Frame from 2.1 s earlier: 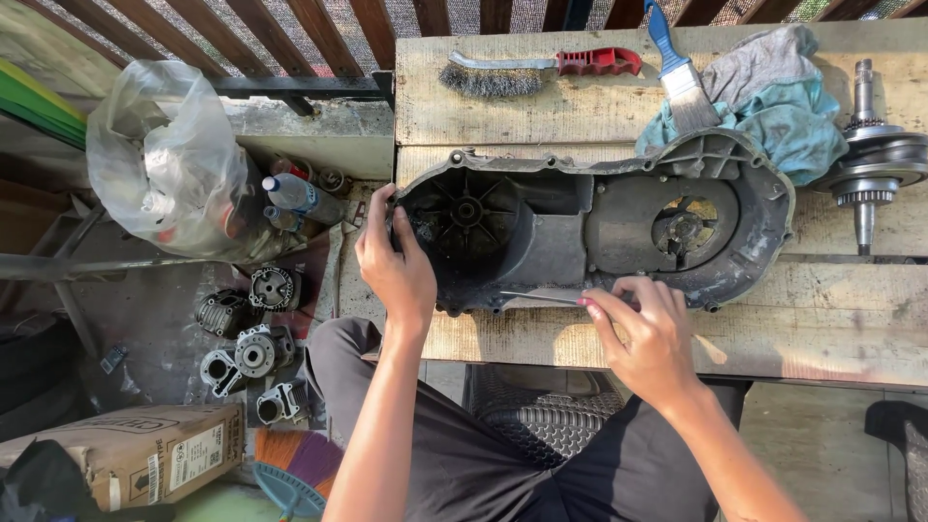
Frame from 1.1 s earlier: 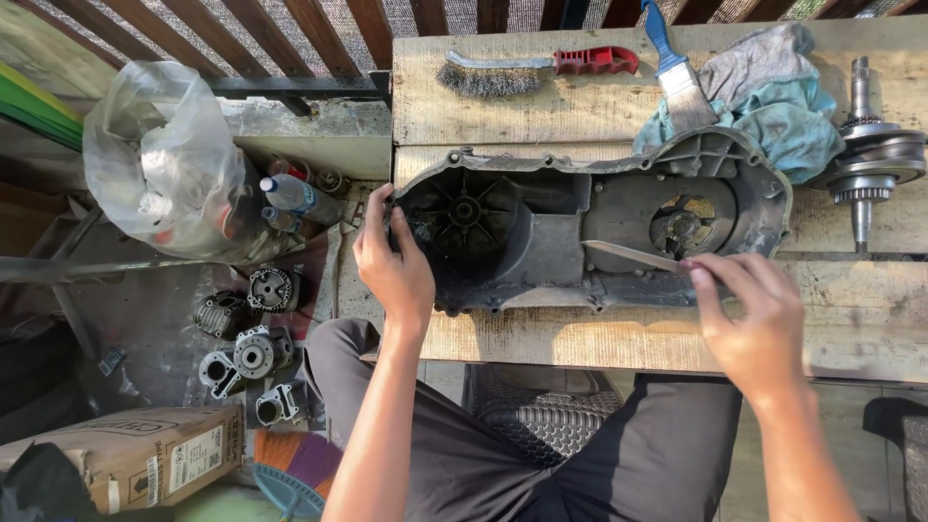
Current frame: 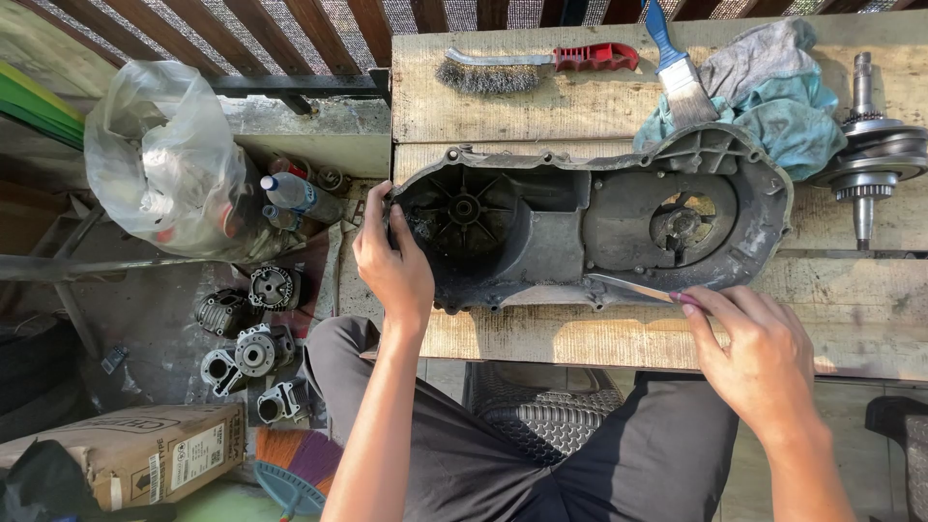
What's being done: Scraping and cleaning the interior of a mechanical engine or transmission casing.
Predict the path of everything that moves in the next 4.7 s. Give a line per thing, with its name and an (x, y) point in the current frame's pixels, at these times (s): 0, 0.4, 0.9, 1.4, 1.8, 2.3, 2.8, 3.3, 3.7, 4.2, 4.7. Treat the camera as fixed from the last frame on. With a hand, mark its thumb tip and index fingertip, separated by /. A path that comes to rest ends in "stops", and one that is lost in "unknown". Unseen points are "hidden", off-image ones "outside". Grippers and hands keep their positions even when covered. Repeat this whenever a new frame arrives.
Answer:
small knife with pink handle: (668, 297) (648, 296) (597, 292) (566, 266) (618, 282) (614, 275) (609, 263) (592, 274) (602, 275) (665, 268) (627, 262)
right hand: (693, 311)/(692, 294) (666, 308)/(665, 292) (607, 292)/(604, 286) (581, 273)/(576, 263) (636, 296)/(629, 275) (634, 289)/(629, 271) (627, 268)/(615, 250) (610, 272)/(602, 263) (623, 276)/(614, 269) (677, 277)/(679, 259) (638, 271)/(630, 254)

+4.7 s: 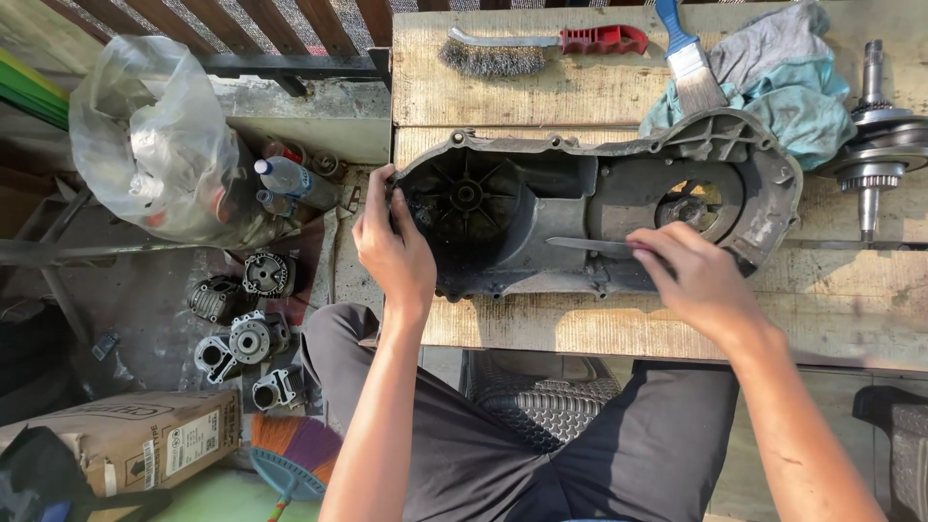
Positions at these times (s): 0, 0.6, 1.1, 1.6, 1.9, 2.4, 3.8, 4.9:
small knife with pink handle: (628, 248) (597, 259) (575, 274) (559, 272) (580, 270) (569, 255) stops
right hand: (638, 257)/(631, 239) (613, 267)/(601, 255) (596, 280)/(580, 265) (578, 278)/(564, 266) (598, 272)/(580, 257) (582, 252)/(570, 248) (585, 260)/(575, 252) (580, 252)/(572, 250)

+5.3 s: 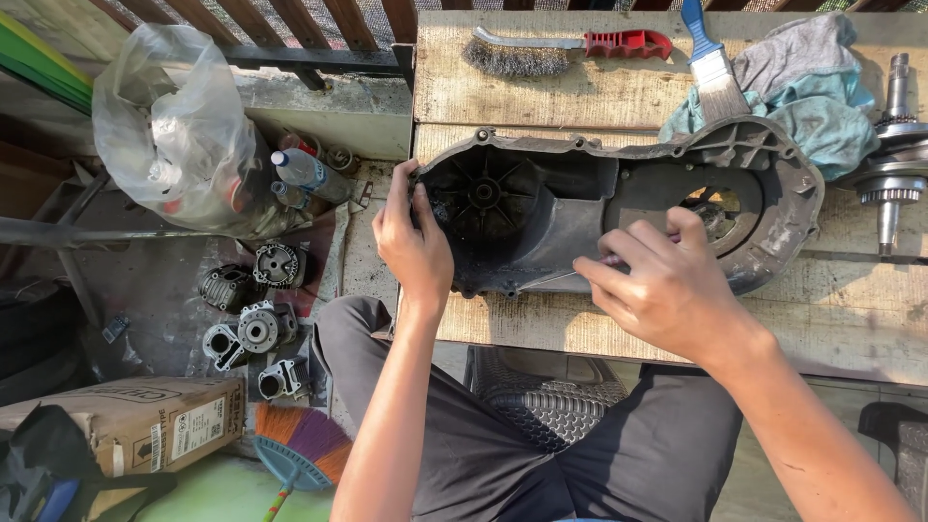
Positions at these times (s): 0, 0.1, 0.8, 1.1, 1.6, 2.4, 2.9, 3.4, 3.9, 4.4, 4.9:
small knife with pink handle: (581, 270) (576, 271) (628, 236) (599, 280) (591, 262) (594, 278) (584, 284) (579, 263) (574, 268) (579, 265) (584, 269)
right hand: (591, 265)/(580, 263) (588, 265)/(575, 262) (644, 240)/(638, 225) (615, 273)/(608, 259) (612, 262)/(590, 249) (606, 287)/(599, 274) (599, 285)/(584, 272) (595, 261)/(580, 252) (591, 264)/(574, 255) (591, 263)/(581, 256) (595, 265)/(587, 259)

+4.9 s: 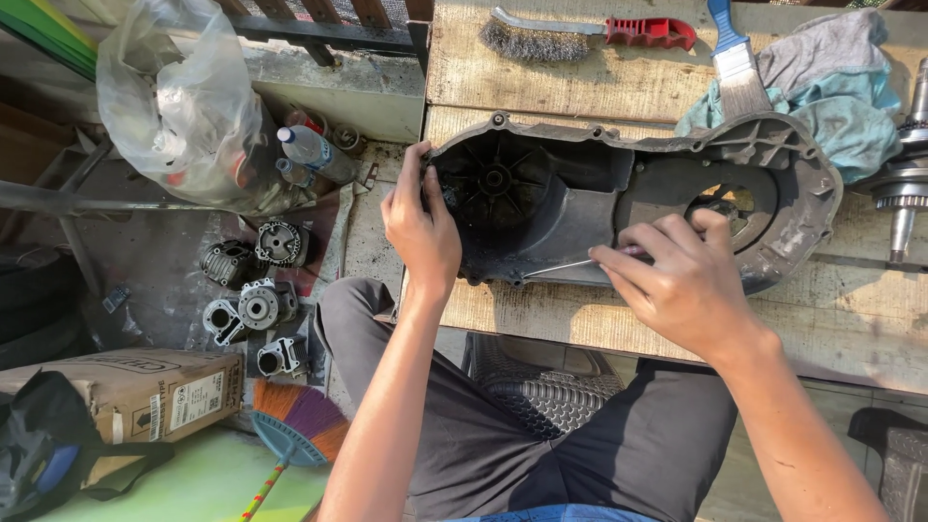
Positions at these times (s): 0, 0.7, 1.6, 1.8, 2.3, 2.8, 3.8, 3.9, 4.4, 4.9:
small knife with pink handle: (594, 261) (589, 255) (589, 252) (588, 255) (586, 253) (578, 257) (589, 266) (575, 275) (557, 281) (559, 288)
right hand: (606, 257)/(599, 251) (598, 249)/(588, 245) (597, 249)/(590, 243) (597, 249)/(590, 243) (592, 248)/(583, 245) (582, 255)/(570, 244) (607, 265)/(595, 251) (597, 281)/(582, 264) (585, 300)/(558, 274) (587, 306)/(560, 281)

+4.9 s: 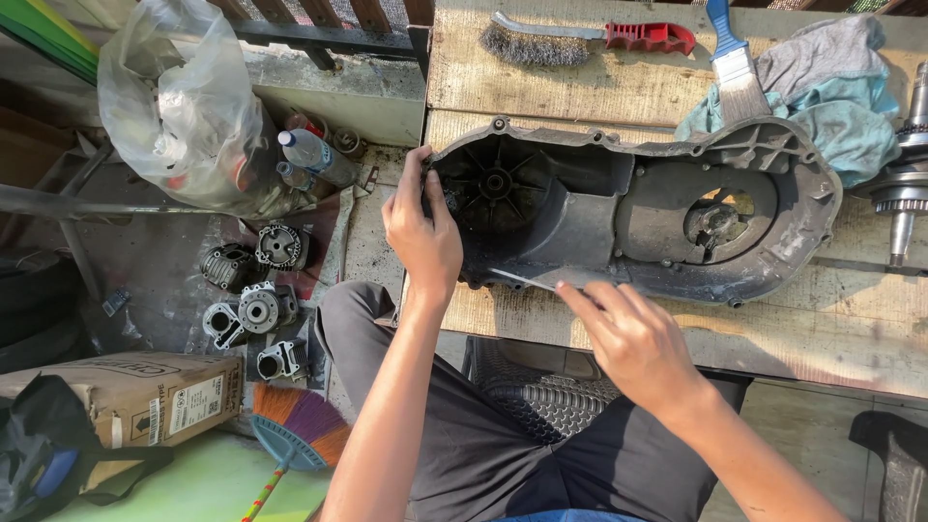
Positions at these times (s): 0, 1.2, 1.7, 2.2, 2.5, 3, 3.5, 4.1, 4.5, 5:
small knife with pink handle: (560, 291) (556, 273) (537, 259) (543, 255) (546, 255) (543, 262) (533, 267) (540, 274) (534, 261) (526, 256)
right hand: (587, 309)/(560, 284) (590, 279)/(561, 268) (561, 260)/(542, 253) (570, 258)/(545, 250) (576, 257)/(546, 248) (570, 266)/(545, 260) (550, 271)/(537, 265) (560, 277)/(543, 268) (557, 258)/(541, 261) (558, 237)/(547, 251)

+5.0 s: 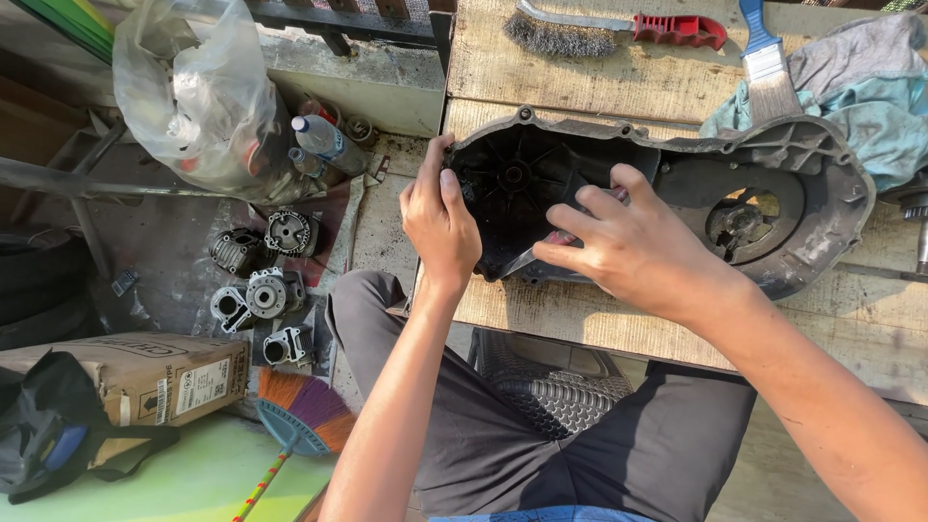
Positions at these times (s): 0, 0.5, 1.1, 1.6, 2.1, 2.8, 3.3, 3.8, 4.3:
small knife with pink handle: (542, 248) (540, 262) (549, 264) (566, 272) (557, 255) (562, 257) (542, 258) (576, 261) (569, 259)
right hand: (577, 229)/(564, 243) (565, 254)/(552, 262) (565, 256)/(548, 254) (568, 266)/(562, 257) (564, 254)/(551, 247) (565, 250)/(555, 240) (558, 234)/(544, 240) (575, 255)/(566, 245) (570, 254)/(558, 244)

